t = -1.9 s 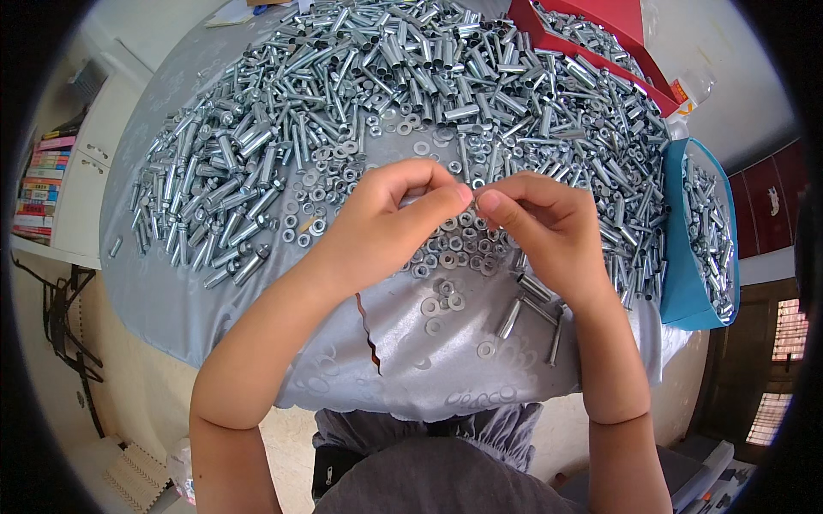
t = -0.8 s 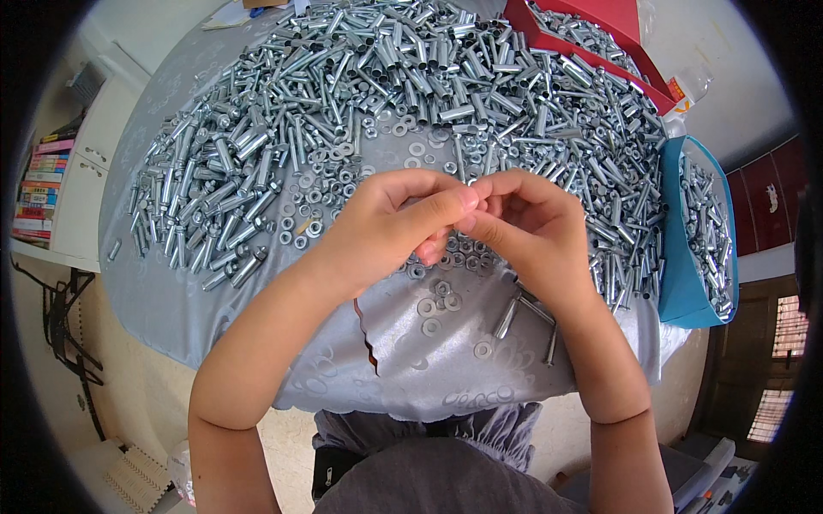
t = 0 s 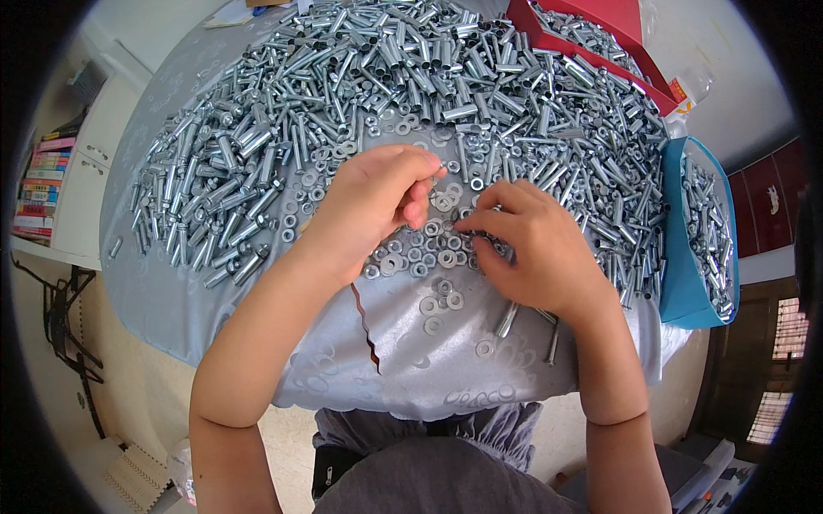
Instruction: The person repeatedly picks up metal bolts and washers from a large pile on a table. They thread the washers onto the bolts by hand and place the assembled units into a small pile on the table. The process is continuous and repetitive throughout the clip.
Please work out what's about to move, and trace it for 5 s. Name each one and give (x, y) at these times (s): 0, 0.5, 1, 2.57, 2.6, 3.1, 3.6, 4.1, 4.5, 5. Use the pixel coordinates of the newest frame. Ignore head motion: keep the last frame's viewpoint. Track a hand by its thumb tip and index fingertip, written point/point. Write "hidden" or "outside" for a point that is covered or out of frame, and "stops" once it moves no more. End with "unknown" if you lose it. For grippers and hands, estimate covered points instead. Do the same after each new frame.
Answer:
steel sleeve anchor bolt: (441, 171) (443, 179) (454, 207) (444, 223) (444, 223) (447, 228) (453, 234) (448, 230) (452, 235) (452, 228)
steel hex nut: hidden (467, 219) (466, 206) (467, 226) (467, 226) (468, 232) (467, 232) (467, 231) (470, 238) (468, 230)
left hand: (429, 160)/(434, 176) (435, 168)/(440, 181) (450, 185)/(458, 206) (443, 170)/(450, 183) (443, 170)/(450, 182) (450, 178)/(448, 184) (460, 194)/(459, 198) (456, 186)/(453, 190) (454, 188)/(457, 196) (452, 184)/(451, 190)
right hand: (489, 244)/(477, 230) (484, 233)/(479, 210) (474, 225)/(483, 194) (459, 248)/(470, 220) (460, 248)/(471, 220) (463, 248)/(466, 233) (457, 266)/(469, 239) (468, 250)/(477, 221) (466, 258)/(481, 217) (466, 264)/(477, 229)

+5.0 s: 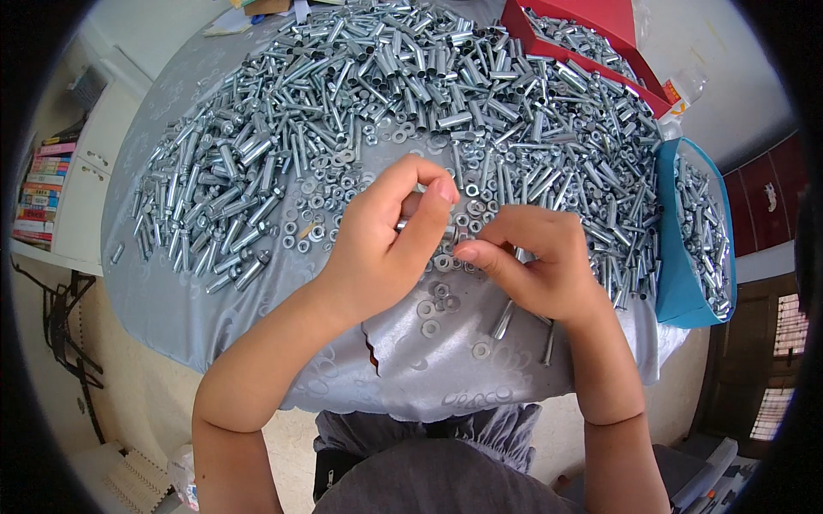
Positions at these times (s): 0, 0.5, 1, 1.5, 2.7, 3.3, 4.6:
steel sleeve anchor bolt: (447, 234) (442, 235) (460, 207) (399, 123) hidden hidden hidden
steel hex nut: (463, 235) (467, 244) (493, 212) (425, 114) hidden hidden hidden
bare steel bolt: hidden hidden hidden hidden (533, 183) (532, 181) (555, 176)
steel tube sleeve: (503, 320) (503, 320) (503, 320) (503, 320) (503, 320) (503, 320) (526, 278)
left hand: (446, 192)/(446, 197) (430, 181)/(440, 198) (414, 153)/(433, 177) (370, 115)/(386, 162) (274, 96)/(278, 84) (317, 103)/(312, 90) (495, 291)/(496, 273)
right hand: (462, 268)/(472, 234) (459, 262)/(472, 238) (483, 229)/(501, 218) (584, 146)/(566, 179) (530, 183)/(544, 178) (539, 192)/(543, 191) (577, 148)/(570, 144)

